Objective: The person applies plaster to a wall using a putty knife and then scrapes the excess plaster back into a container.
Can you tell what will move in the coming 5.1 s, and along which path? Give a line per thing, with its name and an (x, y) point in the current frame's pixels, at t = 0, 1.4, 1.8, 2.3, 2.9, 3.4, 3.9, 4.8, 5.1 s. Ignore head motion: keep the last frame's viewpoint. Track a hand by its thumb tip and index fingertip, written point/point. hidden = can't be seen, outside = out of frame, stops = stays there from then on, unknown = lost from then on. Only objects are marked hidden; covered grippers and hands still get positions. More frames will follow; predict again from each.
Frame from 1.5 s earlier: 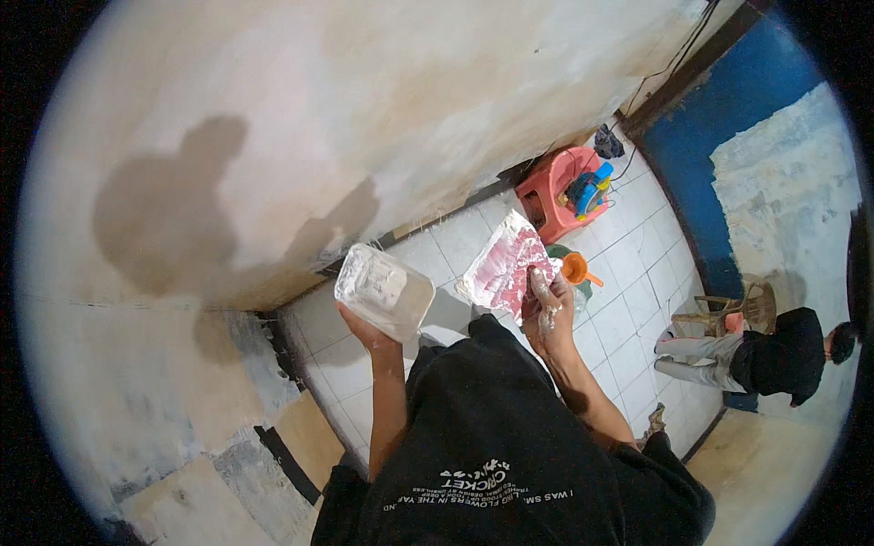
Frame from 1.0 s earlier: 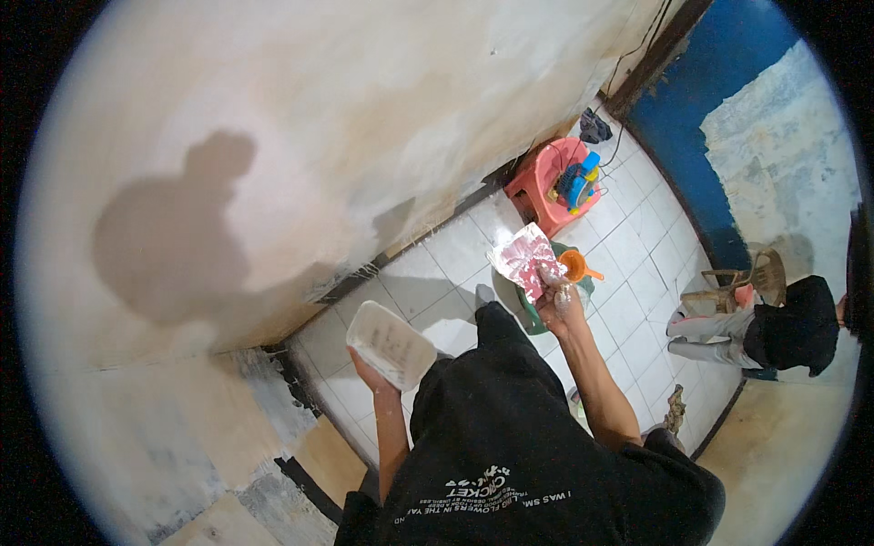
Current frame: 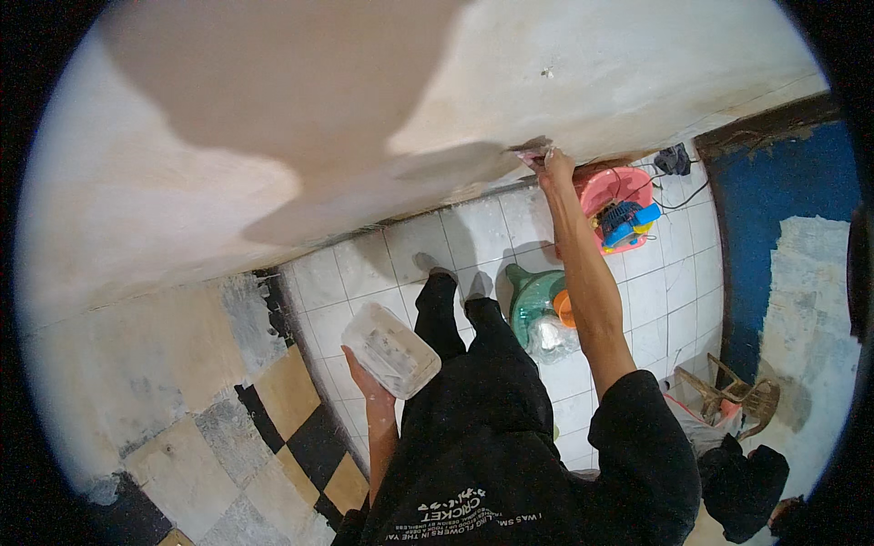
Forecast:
white rectangular plastic container: (391, 351) (384, 344) (389, 337) (390, 346) (385, 344) (374, 339) (372, 328) (377, 316) (372, 307)
red plaster-covered putty knife: (534, 156) (557, 145) (535, 155) (536, 182) (561, 178) (584, 146) (552, 152) (602, 154) (571, 158)
left hand: (344, 347)/(367, 326) (341, 341)/(367, 322) (342, 331)/(369, 312) (347, 340)/(373, 321) (343, 334)/(367, 317) (333, 330)/(358, 314) (331, 314)/(358, 299) (334, 297)/(367, 281) (332, 282)/(359, 271)
right hand: (546, 143)/(538, 143) (576, 141)/(569, 143) (539, 148)/(537, 145) (542, 173)/(534, 176) (568, 182)/(565, 179) (592, 156)/(589, 152) (560, 152)/(556, 149) (616, 166)/(615, 166) (572, 155)/(564, 158)

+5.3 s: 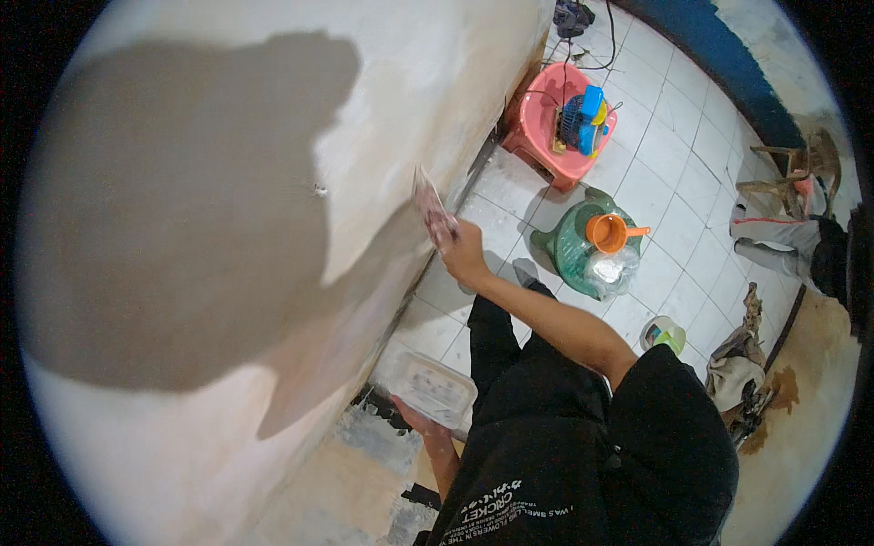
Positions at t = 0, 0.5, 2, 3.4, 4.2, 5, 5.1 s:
white rectangular plastic container: (432, 389) (440, 393) (446, 399) (451, 396) (445, 394) (452, 400) (453, 401)
red plaster-covered putty knife: (433, 209) (453, 156) (434, 235) (510, 135) (483, 116) (446, 183) (440, 206)
left hand: (391, 397)/(407, 369) (397, 402)/(410, 374) (402, 409)/(414, 383) (407, 404)/(423, 379) (401, 400)/(412, 376) (410, 407)/(421, 382) (411, 410)/(421, 383)
right hand: (435, 222)/(436, 228) (452, 169)/(454, 173) (442, 238)/(442, 246) (511, 139)/(507, 143) (481, 129)/(485, 131) (451, 194)/(450, 192) (455, 208)/(450, 204)

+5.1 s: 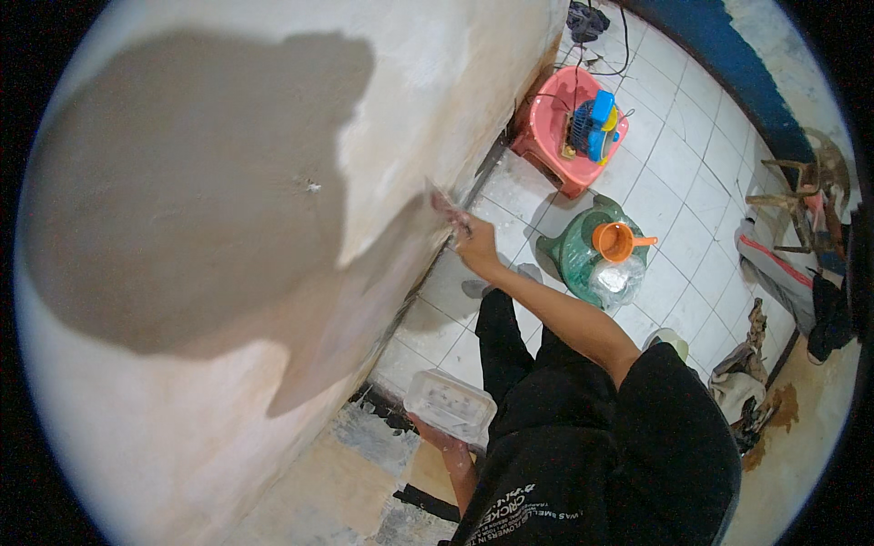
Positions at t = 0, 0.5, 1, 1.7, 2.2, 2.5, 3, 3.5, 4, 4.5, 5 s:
white rectangular plastic container: (451, 407) (453, 406) (455, 407) (453, 401) (452, 390) (457, 372) (477, 450) (510, 450) (503, 495) (506, 499) (520, 502)
red plaster-covered putty knife: (445, 209) (441, 198) (521, 103) (528, 69) (534, 250) (612, 267) (656, 346) (613, 448) (522, 544) outside (536, 535)
left hand: (407, 414)/(420, 387) (411, 414)/(424, 389) (413, 417)/(426, 391) (411, 412)/(424, 384) (412, 403)/(424, 376) (417, 381)/(431, 351) (458, 457)/(480, 427) (485, 463)/(494, 443) (473, 499)/(478, 493) (479, 512)/(487, 487) (486, 514)/(499, 490)
right hand: (461, 212)/(456, 208) (440, 216)/(440, 210) (519, 91)/(520, 96) (518, 77)/(526, 79) (541, 253)/(538, 256) (621, 277)/(617, 273) (666, 351)/(665, 347) (624, 454)/(621, 441) (532, 544)/outside outside (550, 535)/(546, 538)

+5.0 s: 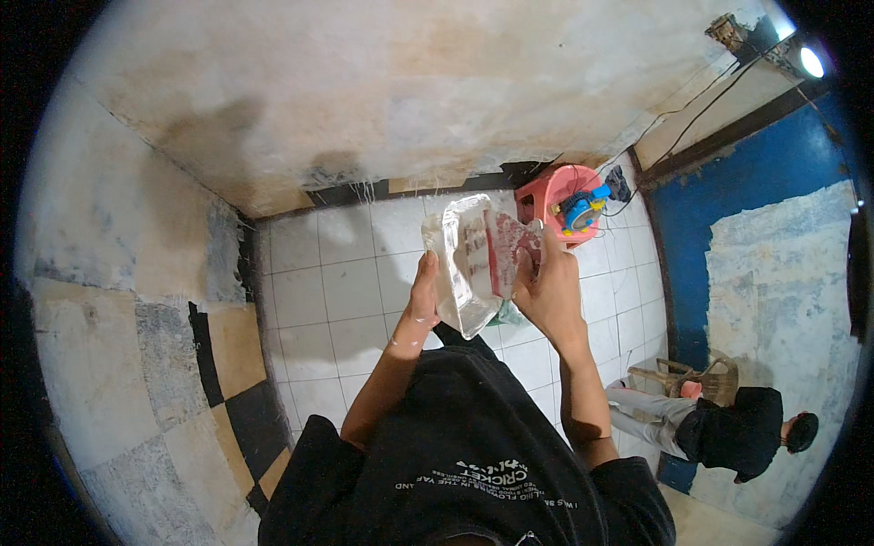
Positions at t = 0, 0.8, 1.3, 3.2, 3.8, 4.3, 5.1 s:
red plaster-covered putty knife: (512, 251) (486, 261) (474, 265) (517, 260) (498, 267) (482, 275) (513, 261)
left hand: (422, 251)/(452, 239) (419, 244)/(448, 226) (424, 246)/(456, 225) (420, 242)/(458, 223) (423, 240)/(453, 219) (417, 240)/(453, 219) (415, 244)/(443, 225)
right hand: (521, 267)/(536, 239) (502, 269)/(508, 259) (474, 299)/(492, 263) (525, 270)/(541, 245) (509, 276)/(517, 262) (491, 289)/(509, 257) (524, 270)/(537, 250)

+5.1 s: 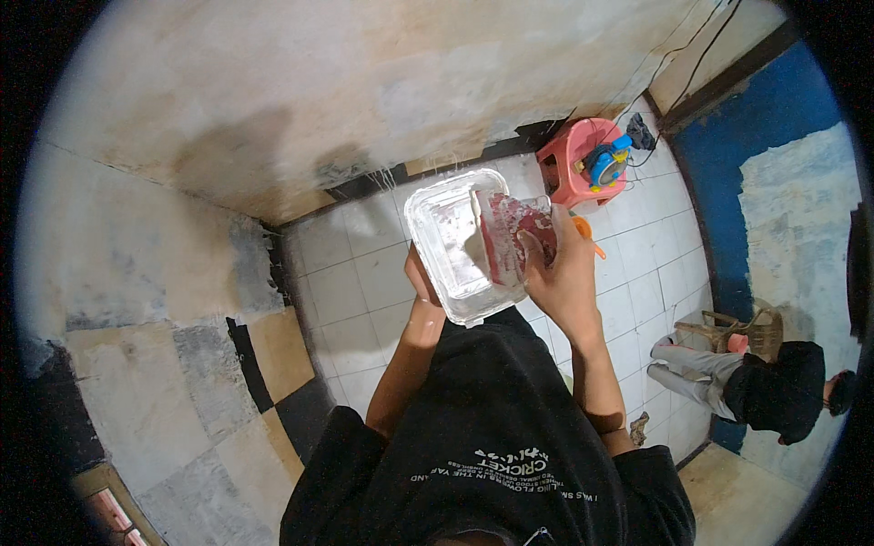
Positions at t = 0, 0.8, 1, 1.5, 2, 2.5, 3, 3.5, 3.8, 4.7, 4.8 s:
red plaster-covered putty knife: (516, 236) (470, 253) (475, 251) (518, 235) (503, 238) (525, 226) (511, 229) (511, 227) (514, 223) (483, 251) (475, 251)
left hand: (418, 232)/(445, 207) (414, 220)/(456, 191) (415, 215)/(459, 185) (406, 216)/(445, 196) (408, 219)/(454, 205) (398, 226)/(435, 197) (393, 229)/(430, 204) (405, 228)/(436, 197) (402, 226)/(440, 187) (406, 231)/(440, 191) (406, 231)/(439, 195)
right hand: (529, 244)/(540, 221) (492, 249)/(494, 231) (495, 244)/(493, 220) (527, 231)/(532, 222) (521, 242)/(529, 233) (538, 231)/(547, 228) (519, 233)/(527, 227) (525, 226)/(528, 216) (533, 235)/(543, 217) (512, 261)/(513, 248) (507, 260)/(513, 243)

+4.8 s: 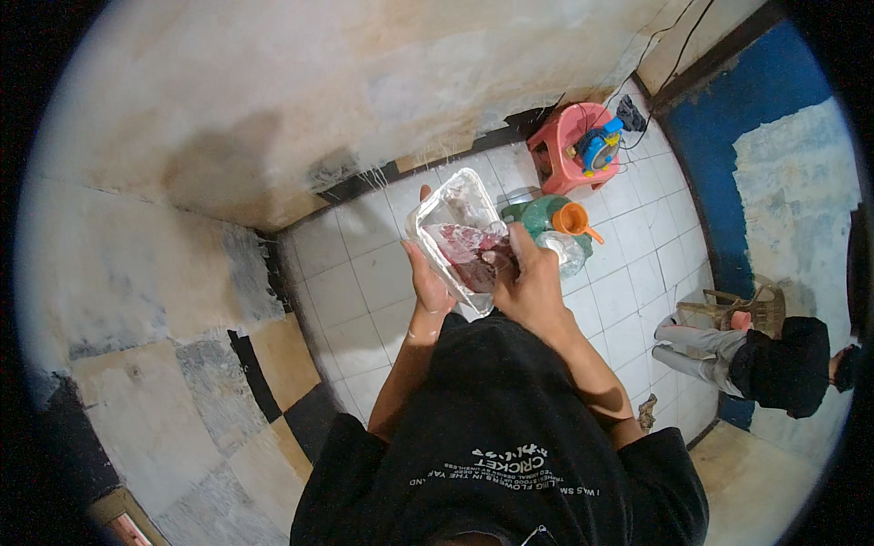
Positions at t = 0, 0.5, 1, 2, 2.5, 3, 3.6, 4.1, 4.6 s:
white rectangular plastic container: (459, 240) (434, 222) (425, 197) (425, 162) (416, 170) (397, 179) hidden hidden (386, 196)
red plaster-covered putty knife: (471, 254) (493, 215) (546, 151) (576, 29) (584, 49) (583, 48) (587, 40) (580, 33) (608, 50)
left hand: (399, 238)/(431, 197) (385, 221)/(412, 194) (396, 201)/(418, 183) (404, 166)/(416, 155) (421, 177)/(410, 162) (384, 188)/(395, 165) unknown
right hand: (504, 261)/(509, 243) (510, 204)/(507, 198) (559, 155)/(554, 150) (589, 24)/(586, 22) (596, 41)/(592, 41) (592, 41)/(590, 39) (597, 34)/(591, 32) (593, 24)/(586, 23) (613, 38)/(606, 36)

